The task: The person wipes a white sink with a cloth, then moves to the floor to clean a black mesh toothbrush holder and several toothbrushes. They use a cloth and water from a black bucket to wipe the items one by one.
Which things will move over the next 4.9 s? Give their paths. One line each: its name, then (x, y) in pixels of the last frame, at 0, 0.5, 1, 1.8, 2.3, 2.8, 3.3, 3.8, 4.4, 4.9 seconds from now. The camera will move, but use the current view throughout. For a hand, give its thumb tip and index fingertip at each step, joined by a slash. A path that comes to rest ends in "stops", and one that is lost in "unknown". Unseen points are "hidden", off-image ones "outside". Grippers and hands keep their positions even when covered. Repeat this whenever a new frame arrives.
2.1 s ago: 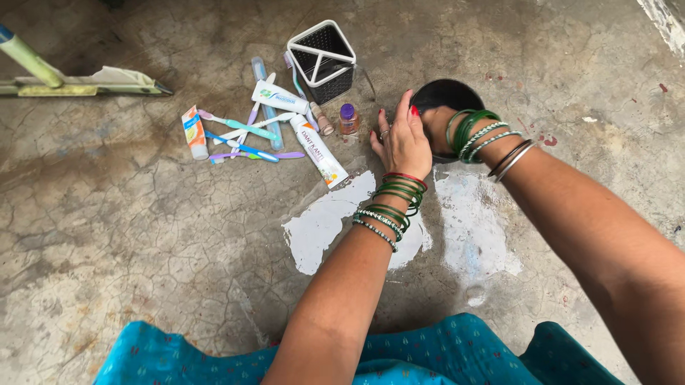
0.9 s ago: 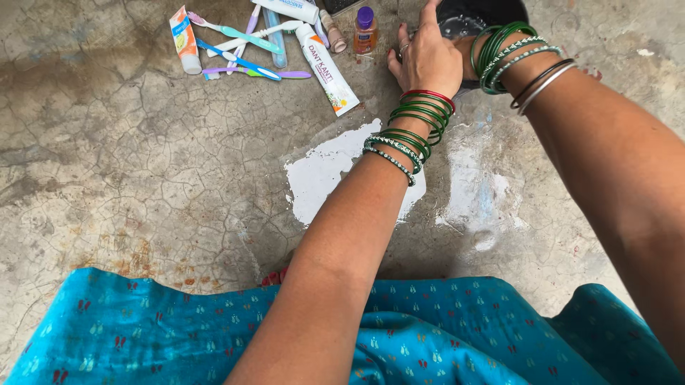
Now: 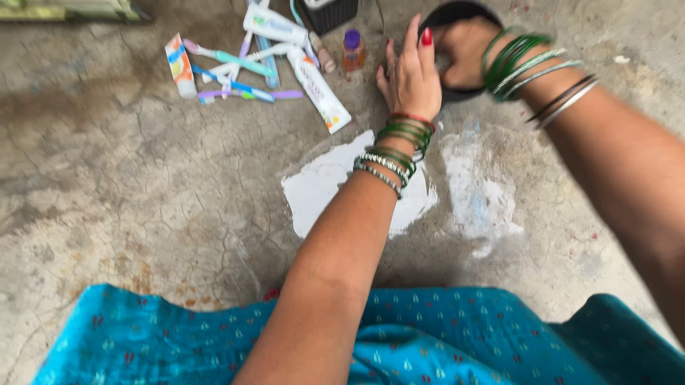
off-white cloth: (454, 26) (471, 23) (490, 19) (477, 18) (468, 17) (474, 7) (384, 27) (404, 48) (381, 101) (406, 115)
black mesh toothbrush holder with white rim: (327, 13) (327, 13) (327, 13) (327, 13) (327, 13) (327, 13) (327, 13) (327, 13) (327, 13) outside
small orange bottle with purple cap: (353, 51) (353, 51) (353, 51) (353, 51) (353, 51) (353, 51) (366, 59) (298, 75) (308, 72) hidden
thin U-shaped metal tongue cleaner: (379, 11) (379, 11) (379, 11) (379, 11) (379, 11) (379, 11) (374, 4) outside (352, 43) (387, 3)
left hand: (430, 39)/(416, 17) (431, 41)/(416, 22) outside (453, 5)/outside (420, 16)/(468, 2) (447, 26)/(444, 10) (387, 75)/(353, 37) (325, 68)/(298, 50) (327, 80)/(300, 32) (332, 42)/outside
right hand: (447, 72)/(442, 53) (431, 61)/(436, 56) outside/(493, 13) outside (451, 8)/(453, 15) outside/(464, 22) (384, 41)/(375, 23) (379, 48)/(384, 39) (366, 105)/(366, 91) (389, 118)/(394, 107)

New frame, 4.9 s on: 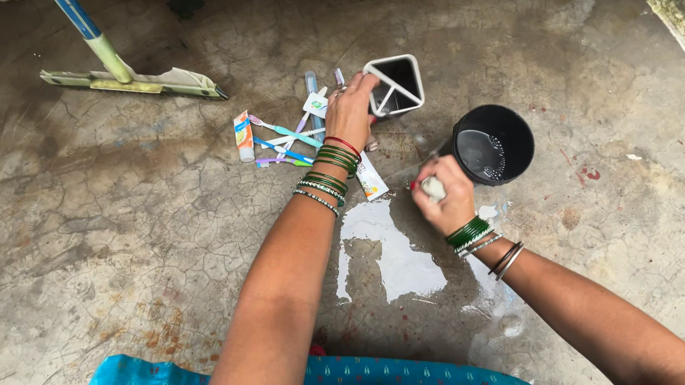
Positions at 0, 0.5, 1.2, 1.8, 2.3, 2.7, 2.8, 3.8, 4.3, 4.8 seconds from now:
off-white cloth: (433, 188) (453, 146) (429, 138) (442, 149) (476, 133) (387, 147) (396, 156) (423, 168) (380, 171) (376, 174)
black mesh toothbrush holder with white rim: (393, 88) (393, 83) (374, 66) (400, 98) (418, 123) (398, 183) hidden hidden (391, 196) (376, 186)
left hand: (369, 120)/(374, 87) (369, 117)/(366, 105) (340, 88)/(369, 100) (381, 115)/(369, 117) (390, 120)/(382, 128) (380, 129)/(379, 136) (376, 132)/(377, 135) (371, 146)/(378, 158) (357, 153)/(364, 162) (347, 151)/(357, 163)
right hand: (417, 189)/(423, 181) (429, 144)/(444, 130) (428, 123)/(430, 115) (449, 157)/(456, 124) (477, 140)/(485, 89) (393, 150)/(383, 122) (388, 154)/(382, 129) (396, 180)/(395, 148) (388, 170)/(381, 145) (382, 158)/(373, 137)

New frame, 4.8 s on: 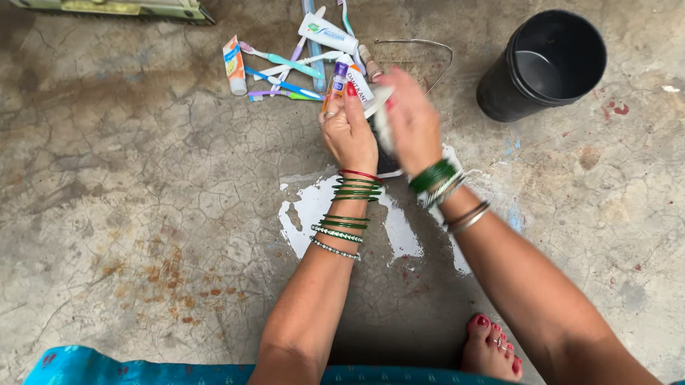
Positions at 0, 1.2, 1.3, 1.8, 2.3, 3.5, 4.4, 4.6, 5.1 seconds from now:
off-white cloth: (384, 123) (399, 106) (391, 111) (394, 118) (403, 99) (417, 120) (413, 99) (392, 115) (406, 114)
black mesh toothbrush holder with white rim: (383, 144) (396, 160) (395, 163) (390, 147) (393, 136) (405, 157) (402, 140) (394, 151) (398, 141)
left hand: (350, 95)/(363, 109) (389, 90)/(391, 109) (381, 92)/(382, 109) (363, 88)/(367, 119) (362, 86)/(366, 118) (404, 89)/(395, 109) (373, 90)/(376, 113) (365, 92)/(370, 113) (369, 90)/(371, 120)
right hand: (391, 103)/(381, 77) (409, 119)/(402, 90) (400, 118)/(389, 93) (399, 104)/(389, 80) (410, 88)/(399, 71) (421, 114)/(419, 79) (418, 76)/(404, 60) (401, 105)/(391, 75) (409, 97)/(404, 64)

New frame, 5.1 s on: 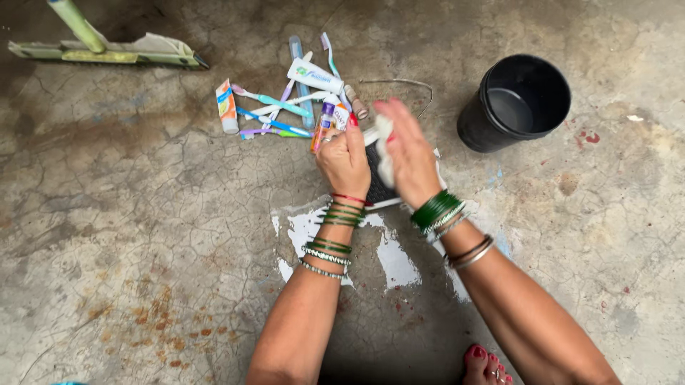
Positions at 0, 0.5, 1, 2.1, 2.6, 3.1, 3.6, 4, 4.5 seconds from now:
off-white cloth: (384, 148) (389, 133) (410, 134) (392, 124) (400, 119) (435, 127) (418, 135) (402, 154) (438, 135)
black mesh toothbrush holder with white rim: (380, 171) (383, 165) (390, 164) (385, 159) (389, 166) (410, 153) (395, 177) (393, 177) (410, 160)
left hand: (350, 126)/(354, 152) (347, 122)/(354, 145) (352, 118)/(356, 146) (377, 133)/(379, 127) (377, 125)/(379, 129) (387, 123)/(387, 131) (389, 133)/(387, 136) (394, 135)/(386, 145) (407, 140)/(378, 127)
right hand: (386, 133)/(379, 102) (393, 115)/(383, 92) (415, 110)/(392, 115) (394, 141)/(388, 111) (405, 140)/(398, 106) (437, 121)/(421, 110) (404, 153)/(400, 121) (407, 146)/(402, 113) (447, 119)/(437, 103)

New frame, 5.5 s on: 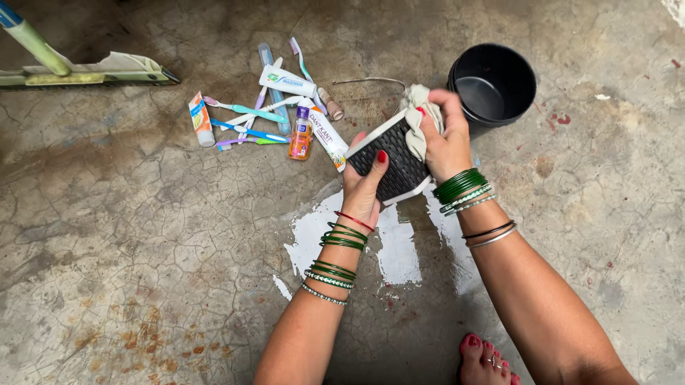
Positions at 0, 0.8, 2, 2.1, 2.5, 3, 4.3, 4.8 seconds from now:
off-white cloth: (420, 120) (414, 132) (405, 133) (404, 144) (415, 149) (467, 94) (397, 179) (408, 118)
black mesh toothbrush holder with white rim: (391, 159) (369, 152) (360, 137) (362, 138) (368, 134) (382, 130) (365, 144) (377, 158)
left hand: (379, 152)/(364, 133) (350, 139)/(354, 128) (343, 133)/(358, 125) (341, 134)/(345, 126) (367, 132)/(344, 114) (386, 158)/(354, 107) (356, 146)/(334, 105) (356, 133)/(367, 125)
right hand: (420, 116)/(426, 100) (413, 133)/(410, 118) (407, 137)/(406, 126) (405, 148)/(404, 138) (416, 144)/(420, 132) (481, 87)/(494, 76) (402, 179)/(398, 160) (414, 128)/(419, 107)

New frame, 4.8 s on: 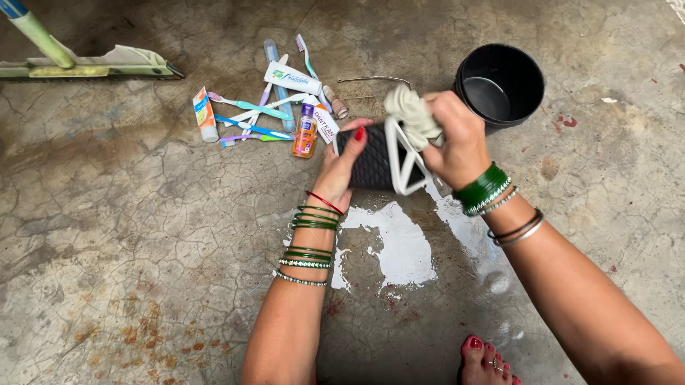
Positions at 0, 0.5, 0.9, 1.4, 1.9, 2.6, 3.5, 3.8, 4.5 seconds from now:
off-white cloth: (413, 115) (417, 117) (431, 150) (404, 125) (382, 135) (414, 133) (399, 130) (401, 167) (409, 135)
black mesh toothbrush holder with white rim: (381, 156) (387, 167) (390, 158) (384, 163) (389, 175) (379, 159) (361, 136) (367, 131) (366, 139)
left hand: (361, 131)/(371, 122) (378, 146)/(376, 125) (382, 148)/(369, 111) (360, 136)/(369, 138) (367, 144)/(373, 150) (364, 153)/(352, 118) (353, 127)/(334, 134) (364, 124)/(328, 122) (364, 129)/(340, 128)
right hand: (419, 126)/(424, 105) (417, 130)/(426, 109) (414, 147)/(408, 148) (412, 143)/(419, 126) (403, 139)/(396, 125) (410, 142)/(400, 120) (410, 138)/(395, 123) (401, 184)/(384, 162) (414, 151)/(389, 131)

